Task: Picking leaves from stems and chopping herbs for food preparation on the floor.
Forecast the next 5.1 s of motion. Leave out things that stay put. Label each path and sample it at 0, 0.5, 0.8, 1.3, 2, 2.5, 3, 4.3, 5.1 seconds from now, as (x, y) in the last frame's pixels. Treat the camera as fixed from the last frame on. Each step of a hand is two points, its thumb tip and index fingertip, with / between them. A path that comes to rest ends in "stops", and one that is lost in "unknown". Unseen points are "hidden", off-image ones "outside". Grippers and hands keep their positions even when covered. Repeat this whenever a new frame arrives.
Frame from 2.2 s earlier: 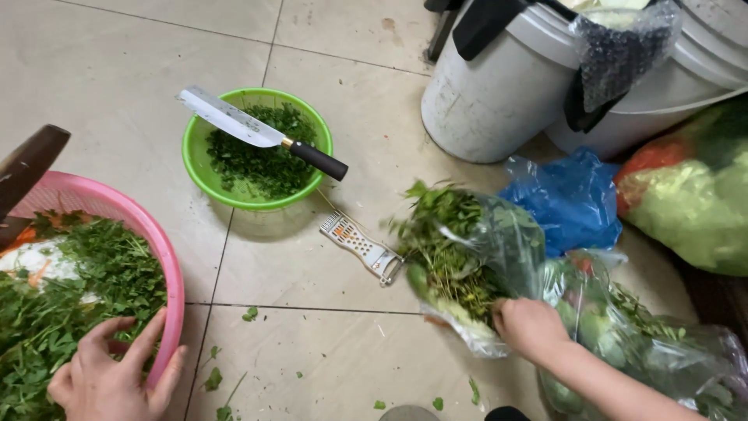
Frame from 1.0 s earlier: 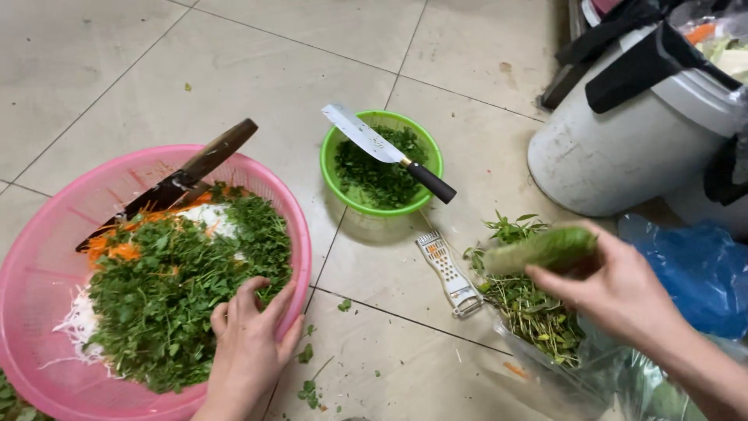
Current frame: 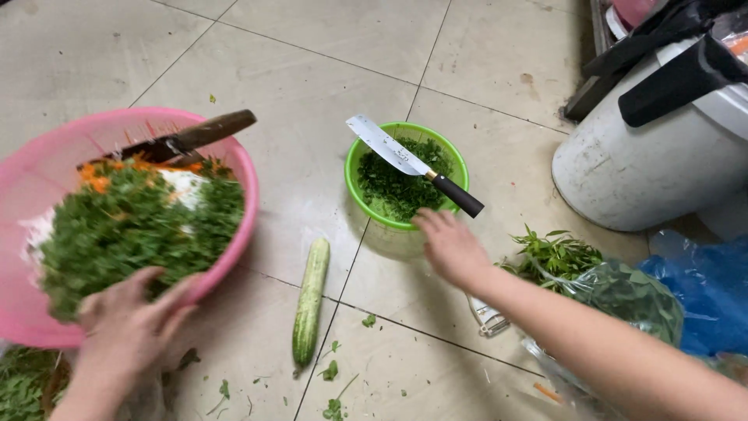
pink plastic colander: (117, 228) (268, 205) stops
green plastic colander: (407, 175) (387, 232) (358, 327) (287, 371) (317, 343) stops
black-handled kitchen knife: (413, 165) (413, 165) (413, 165) (329, 361) (310, 345) stops
metal peeler-grater: (486, 313) (486, 313) (486, 313) (486, 313) (486, 313) (486, 313) (455, 243) (426, 219) (426, 219)
clear plastic bag: (614, 306) (614, 306) (614, 306) (614, 306) (648, 338) (666, 332) (697, 338) (634, 282) (544, 273)
large bunch of leafy herb stems: (561, 267) (561, 267) (561, 267) (561, 267) (561, 267) (561, 267) (561, 267) (429, 312) (425, 317)
left hand: (195, 320)/(199, 283) (253, 323)/(254, 299) (301, 348)/(281, 343) (207, 384)/(196, 365) (327, 372)/(335, 334) (533, 401)/(552, 387) (461, 287)/(465, 281) (416, 308)/(415, 303) (400, 319)/(378, 282)
right hand: (429, 246)/(405, 223) (398, 297)/(379, 290) outside (363, 411)/(352, 389) (646, 372)/(647, 335) (707, 341)/(701, 278) (724, 377)/(727, 299) (517, 400)/(506, 314) (464, 336)/(436, 265)

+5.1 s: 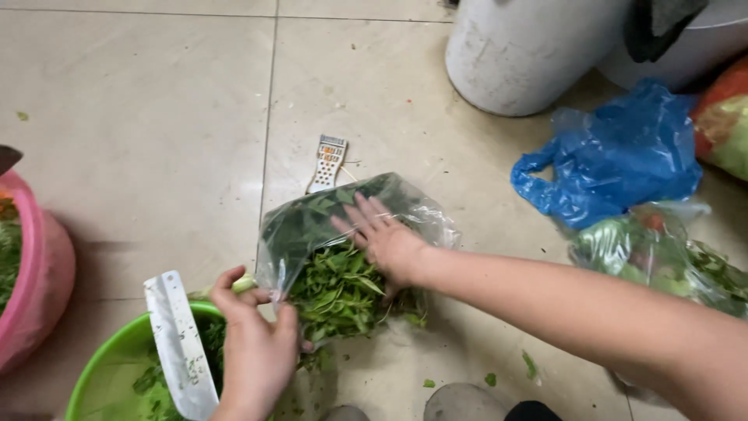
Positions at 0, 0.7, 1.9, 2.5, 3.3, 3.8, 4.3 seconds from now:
clear plastic bag: (351, 240) (331, 279) (414, 302) (430, 310) (417, 352) (433, 336) (425, 351)
large bunch of leafy herb stems: (345, 278) (339, 305) (540, 175) (587, 115) (390, 228) stops
small handful of leafy herbs: hidden hidden (392, 292) (392, 292) (392, 292) (378, 332) (393, 358)
left hand: (285, 308)/(251, 276) (210, 329)/(241, 263) (287, 375)/(340, 290) (351, 386)/(382, 306) (376, 360)/(364, 335) (406, 384)/(405, 359) (360, 396)/(327, 325)
right hand: (382, 286)/(333, 225) (381, 294)/(379, 284) (529, 218)/(491, 215) (517, 164)/(495, 175) (426, 356)/(405, 346) (419, 367)/(403, 325) (443, 368)/(418, 347)

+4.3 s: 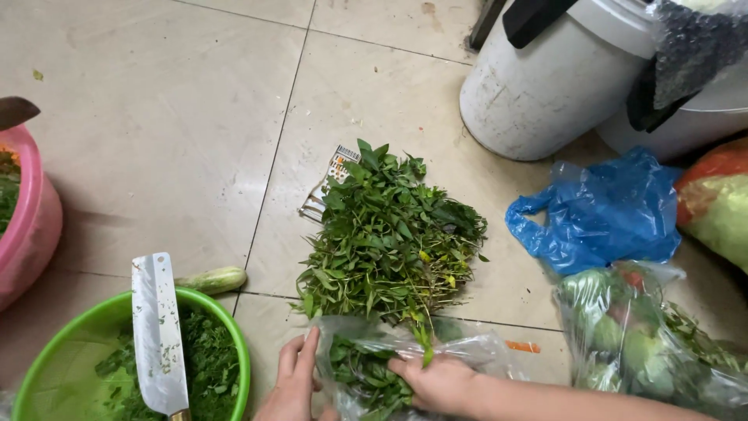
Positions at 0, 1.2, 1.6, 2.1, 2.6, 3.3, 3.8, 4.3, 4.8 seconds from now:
green plastic colander: (132, 368) (132, 368) (132, 368) (132, 368) (117, 413) (219, 383) stops
black-handled kitchen knife: (164, 365) (164, 365) (164, 365) (164, 365) (140, 383) (52, 398) (70, 403) (58, 409) (70, 395)
clear plastic bag: (415, 363) (423, 391) (442, 374) (529, 379) hidden hidden hidden hidden (496, 390)
small handful of leafy herbs: (372, 372) (471, 122) (379, 204) hidden hidden hidden hidden hidden hidden
chopped green herbs: (181, 365) (181, 365) (181, 365) (181, 365) (181, 365) (181, 365) (181, 365) (181, 365) (214, 371)
left hand: (336, 405)/(314, 328) outside/(338, 364) outside/(371, 382) outside/(287, 400) outside outside outside outside (238, 389)/(229, 319)
right hand: (421, 389)/(398, 364) (436, 210)/(448, 189) outside/(382, 360) (573, 373)/(545, 339) (467, 359)/(443, 330) (458, 352)/(438, 330) (457, 356)/(437, 336) (456, 365)/(437, 344) (419, 359)/(401, 340)

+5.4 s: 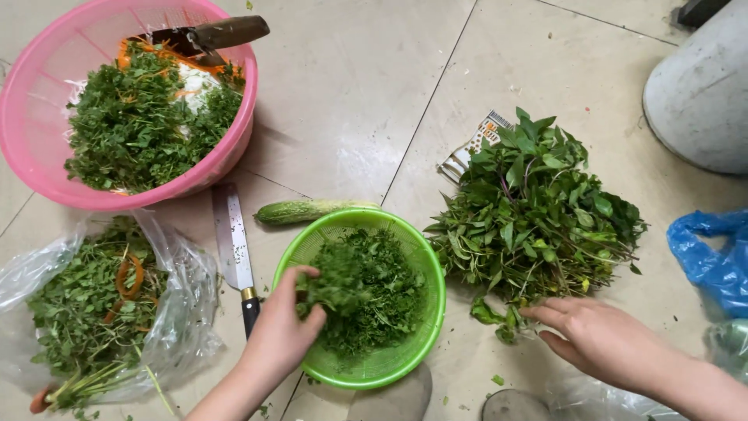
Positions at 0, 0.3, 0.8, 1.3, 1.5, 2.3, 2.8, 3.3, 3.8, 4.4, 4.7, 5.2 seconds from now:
leafy herb sprig: hidden hidden hidden hidden hidden hidden (551, 234) (642, 221) (629, 223) (544, 247) (486, 249) (476, 329)
chopped green herbs: (356, 289) (369, 287) (376, 305) (372, 301) (373, 298) (372, 290) stops
left hand: (321, 313)/(318, 278) (386, 329)/(390, 262) (349, 304)/(359, 270) (348, 283)/(352, 262) (353, 297)/(335, 254) (343, 324)/(349, 267) (432, 336)/(443, 304) (486, 341)/(487, 333) (521, 332)/(533, 318) (496, 273)/(510, 253) (471, 270)/(483, 239) (478, 298)/(480, 286)
right hand: (540, 333)/(521, 310) (535, 338)/(517, 314) (542, 342)/(526, 319) (545, 346)/(526, 320) (547, 348)/(528, 322) (584, 313)/(568, 298) (570, 279)/(571, 284) (726, 280)/(697, 296) (716, 282)/(728, 317) (719, 317)/(735, 358) (619, 332)/(617, 367) (532, 340)/(506, 336)

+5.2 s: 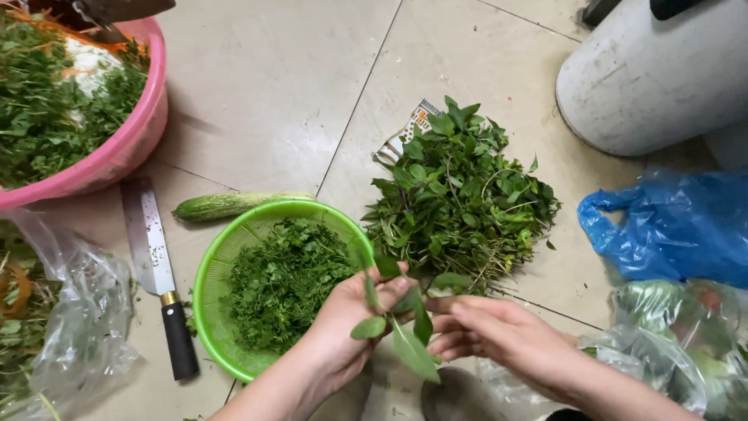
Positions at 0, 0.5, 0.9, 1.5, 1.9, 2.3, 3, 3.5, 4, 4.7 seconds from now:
leafy herb sprig: (403, 313) (427, 343) (435, 340) (402, 348) (395, 308) (417, 307) (397, 295) (397, 294) (403, 308) (386, 282)
left hand: (404, 282)/(407, 270) (434, 320)/(428, 302) (421, 335)/(423, 307) (425, 320)/(427, 322) (373, 281)/(381, 275) (418, 317)/(414, 304) (335, 282)/(338, 267) (394, 303)/(398, 277) (380, 328)/(389, 307) (354, 273)/(361, 269)
right hand: (454, 319)/(432, 317) (434, 329)/(432, 328) (442, 313)/(426, 284) (435, 318)/(426, 306) (437, 317)/(435, 318) (435, 318)/(441, 331) (444, 298)/(441, 307) (447, 295)/(447, 309) (448, 301)/(446, 307) (431, 305)/(430, 314)

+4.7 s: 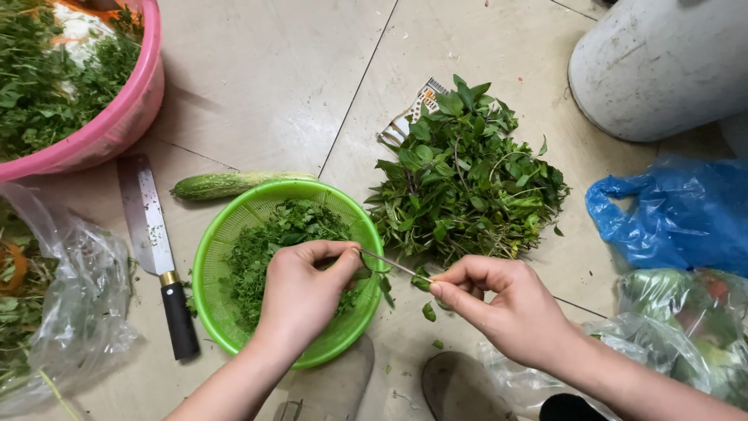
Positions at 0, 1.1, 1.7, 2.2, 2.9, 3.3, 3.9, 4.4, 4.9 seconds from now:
leafy herb sprig: (388, 264) (407, 284) (383, 270) (617, 194) hidden hidden hidden hidden hidden
branched leafy herb sprig: hidden hidden hidden hidden (453, 210) (443, 209) (412, 213) (427, 218) (403, 215)
left hand: (355, 255)/(362, 251) (383, 304)/(387, 304) (345, 269)/(356, 263) (288, 274)/(280, 230) (384, 297)/(390, 274) (449, 301)/(453, 284) (424, 233)/(426, 230) (447, 262)/(448, 246) (383, 241)/(400, 219)
right hand: (434, 288)/(432, 297) (458, 278)/(466, 296) (450, 289)/(452, 302) (611, 195)/(634, 182) (511, 243)/(507, 248) (513, 260)/(518, 271) (484, 281)/(484, 289) stops

